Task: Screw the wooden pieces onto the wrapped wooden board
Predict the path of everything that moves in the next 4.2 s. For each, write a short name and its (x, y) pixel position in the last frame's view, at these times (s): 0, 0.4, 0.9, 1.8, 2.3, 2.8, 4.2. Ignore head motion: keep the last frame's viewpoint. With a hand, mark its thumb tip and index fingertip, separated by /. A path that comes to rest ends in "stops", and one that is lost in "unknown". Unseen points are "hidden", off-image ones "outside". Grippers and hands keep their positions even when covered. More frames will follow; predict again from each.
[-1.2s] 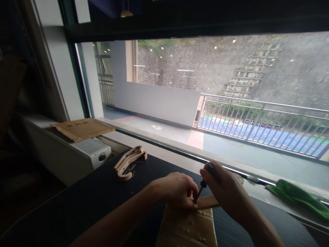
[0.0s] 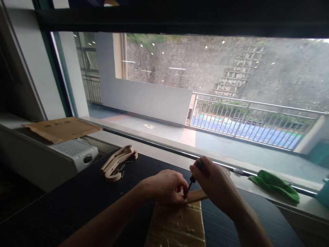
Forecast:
left hand: (183, 204)/(185, 201) (183, 204)/(185, 200) (181, 205)/(185, 197) (187, 200)/(184, 201) (185, 197)/(184, 201) stops
right hand: (192, 169)/(196, 174) (191, 168)/(195, 174) (192, 169)/(194, 173) (192, 166)/(196, 172) (191, 169)/(194, 173) (193, 169)/(195, 173) (192, 172)/(191, 170)

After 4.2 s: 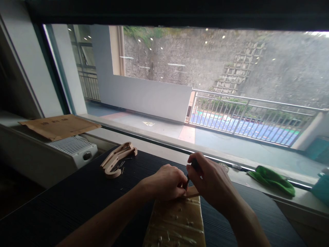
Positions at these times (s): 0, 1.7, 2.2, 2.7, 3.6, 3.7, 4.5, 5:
black-handled screwdriver: (189, 175) (195, 162) (197, 161) (195, 161) (192, 175) stops
right hand: (190, 167)/(190, 165) (193, 165)/(192, 158) (195, 162)/(196, 159) (195, 167)/(194, 163) (191, 166)/(194, 171) (188, 165)/(196, 172) (191, 160)/(195, 167) (190, 161)/(196, 168)

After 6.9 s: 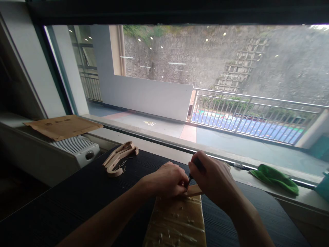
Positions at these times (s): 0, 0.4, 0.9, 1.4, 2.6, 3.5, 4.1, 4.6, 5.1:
black-handled screwdriver: (192, 174) (192, 171) (192, 167) (186, 170) (189, 172) stops
right hand: (192, 164)/(195, 167) (193, 171)/(192, 172) (193, 169)/(192, 168) (190, 167)/(189, 167) (192, 166)/(192, 169) (191, 165)/(193, 170) (190, 166)/(193, 170) (191, 166)/(193, 169) (194, 169)/(191, 169)

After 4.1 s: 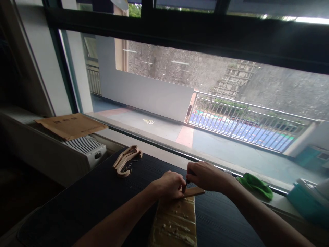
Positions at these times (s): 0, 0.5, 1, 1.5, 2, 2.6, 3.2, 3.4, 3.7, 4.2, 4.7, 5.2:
right hand: (189, 176)/(190, 178) (190, 175)/(191, 178) (192, 178)/(190, 177) (189, 177)/(191, 178) (189, 176)/(190, 178) (188, 175)/(190, 177) (189, 174)/(191, 176) (189, 174)/(190, 176) (188, 174)/(189, 175) (188, 172)/(189, 169) (191, 171)/(189, 167) (188, 173)/(188, 170)

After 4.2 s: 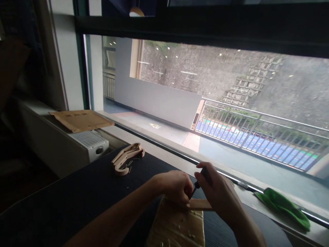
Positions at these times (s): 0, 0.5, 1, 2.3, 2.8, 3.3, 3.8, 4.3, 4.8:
right hand: (197, 174)/(198, 170) (201, 173)/(198, 169) (197, 174)/(197, 172) (197, 171)/(200, 175) (197, 172)/(201, 178) (201, 173)/(201, 176) (197, 173)/(198, 176) (197, 173)/(199, 174) (199, 173)/(199, 173)

